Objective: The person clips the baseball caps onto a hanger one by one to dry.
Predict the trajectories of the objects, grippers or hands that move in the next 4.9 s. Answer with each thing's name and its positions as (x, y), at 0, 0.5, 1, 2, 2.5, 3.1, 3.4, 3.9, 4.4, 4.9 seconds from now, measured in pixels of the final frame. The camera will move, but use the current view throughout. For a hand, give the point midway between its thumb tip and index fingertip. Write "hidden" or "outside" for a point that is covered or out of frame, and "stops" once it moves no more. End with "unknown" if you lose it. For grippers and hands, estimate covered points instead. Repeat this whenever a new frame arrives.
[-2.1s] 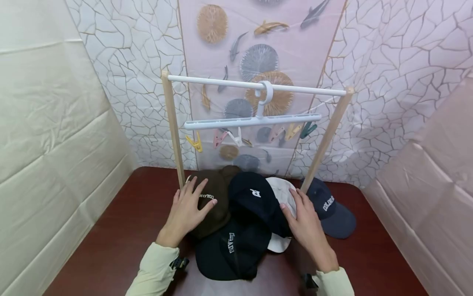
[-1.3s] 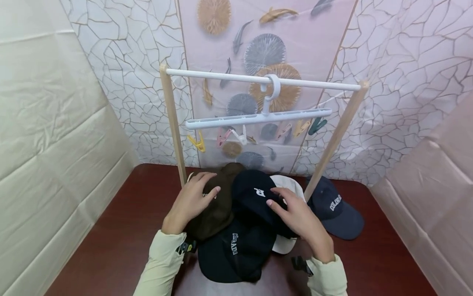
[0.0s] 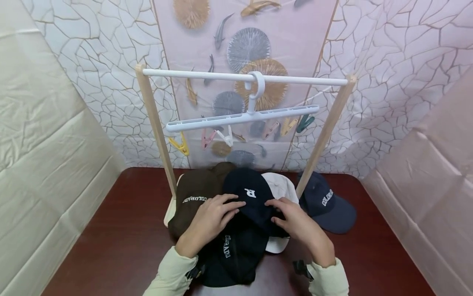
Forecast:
navy baseball cap with white R: (252, 198) (251, 204) (259, 225) (267, 212) (271, 211) (275, 209) (265, 214) (248, 216) (239, 214) (230, 208)
left hand: (247, 205) (241, 199) (234, 195) (247, 231) (261, 255) (263, 237) (252, 229) unknown
right hand: (272, 210) (270, 203) (272, 199) (293, 189) (301, 191) (308, 191) (295, 195) (277, 200) (264, 199) (260, 200)

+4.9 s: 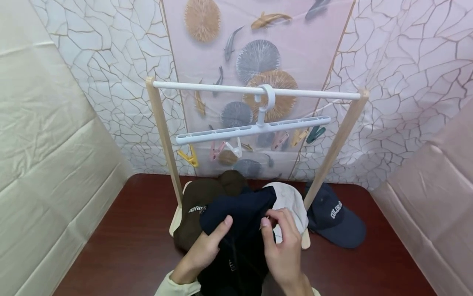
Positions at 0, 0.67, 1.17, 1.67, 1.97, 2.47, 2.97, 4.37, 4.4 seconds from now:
navy baseball cap with white R: (238, 220) (242, 247) (244, 254) (248, 255) (245, 253) (247, 265) (258, 265) (264, 258) (264, 257)
left hand: (244, 213) (227, 215) (220, 209) (223, 205) (228, 198) (236, 171) (234, 147) (243, 146) (243, 146)
right hand: (268, 213) (267, 223) (264, 239) (265, 239) (263, 233) (259, 239) (267, 239) (274, 227) (274, 225)

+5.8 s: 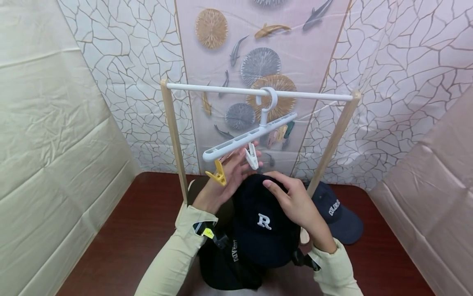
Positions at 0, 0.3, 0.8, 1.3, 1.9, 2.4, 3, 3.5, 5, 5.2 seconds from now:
navy baseball cap with white R: (265, 220) (265, 218) (263, 214) (261, 211) (264, 209) (267, 209) (265, 207) (262, 207) (252, 192) (250, 188)
pale blue hanger with clips: (258, 132) (258, 132) (258, 134) (257, 134) (258, 134) (257, 134) (258, 134) (260, 133) (265, 127) (265, 127)
left hand: (255, 145) (257, 145) (257, 148) (258, 146) (259, 145) (258, 145) (260, 147) (260, 147) (244, 169) (240, 175)
right hand: (266, 180) (266, 177) (261, 173) (258, 171) (263, 170) (260, 171) (260, 165) (261, 164) (276, 175) (279, 181)

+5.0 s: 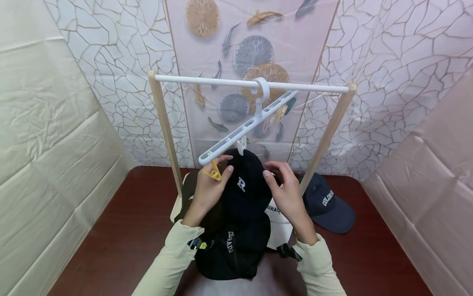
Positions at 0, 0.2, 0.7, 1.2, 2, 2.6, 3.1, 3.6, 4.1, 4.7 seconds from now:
black Colorado baseball cap: (233, 248) (233, 248) (233, 248) (233, 248) (233, 248) (233, 248) (233, 242) (236, 240) (241, 244) (245, 242)
left hand: (237, 162) (234, 168) (223, 189) (233, 202) (239, 218) (237, 220) (236, 220) (234, 217) (230, 211) (236, 208)
right hand: (269, 168) (272, 173) (277, 194) (276, 201) (273, 216) (269, 227) (269, 228) (269, 229) (276, 232) (271, 227)

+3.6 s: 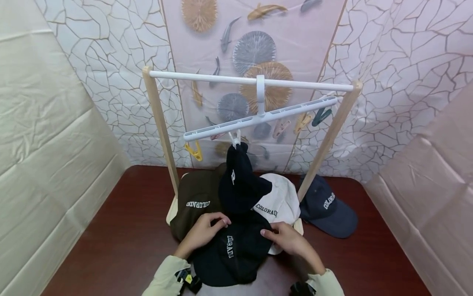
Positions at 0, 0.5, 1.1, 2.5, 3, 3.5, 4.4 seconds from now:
black Colorado baseball cap: (234, 249) (239, 253) (244, 255) (265, 267) (266, 273) (259, 275) (250, 269)
left hand: (233, 220) (228, 214) (234, 212) (260, 230) (265, 249) (262, 251) (254, 237)
right hand: (269, 233) (275, 237) (271, 232) (279, 250) (274, 251) (276, 247) (269, 246)

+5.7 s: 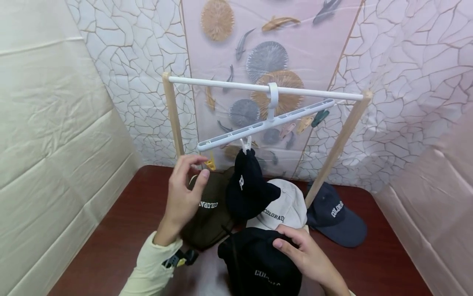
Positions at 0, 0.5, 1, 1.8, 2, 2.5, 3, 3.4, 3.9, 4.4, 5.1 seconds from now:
pale blue hanger with clips: (268, 123) (268, 124) (270, 123) (265, 126) (258, 125) (260, 126) (264, 126) (262, 124) (257, 122) stops
left hand: (215, 166) (237, 141) (248, 131) (233, 134) (226, 131) (222, 126) (231, 123) (233, 116) (279, 131) (276, 125) (271, 126)

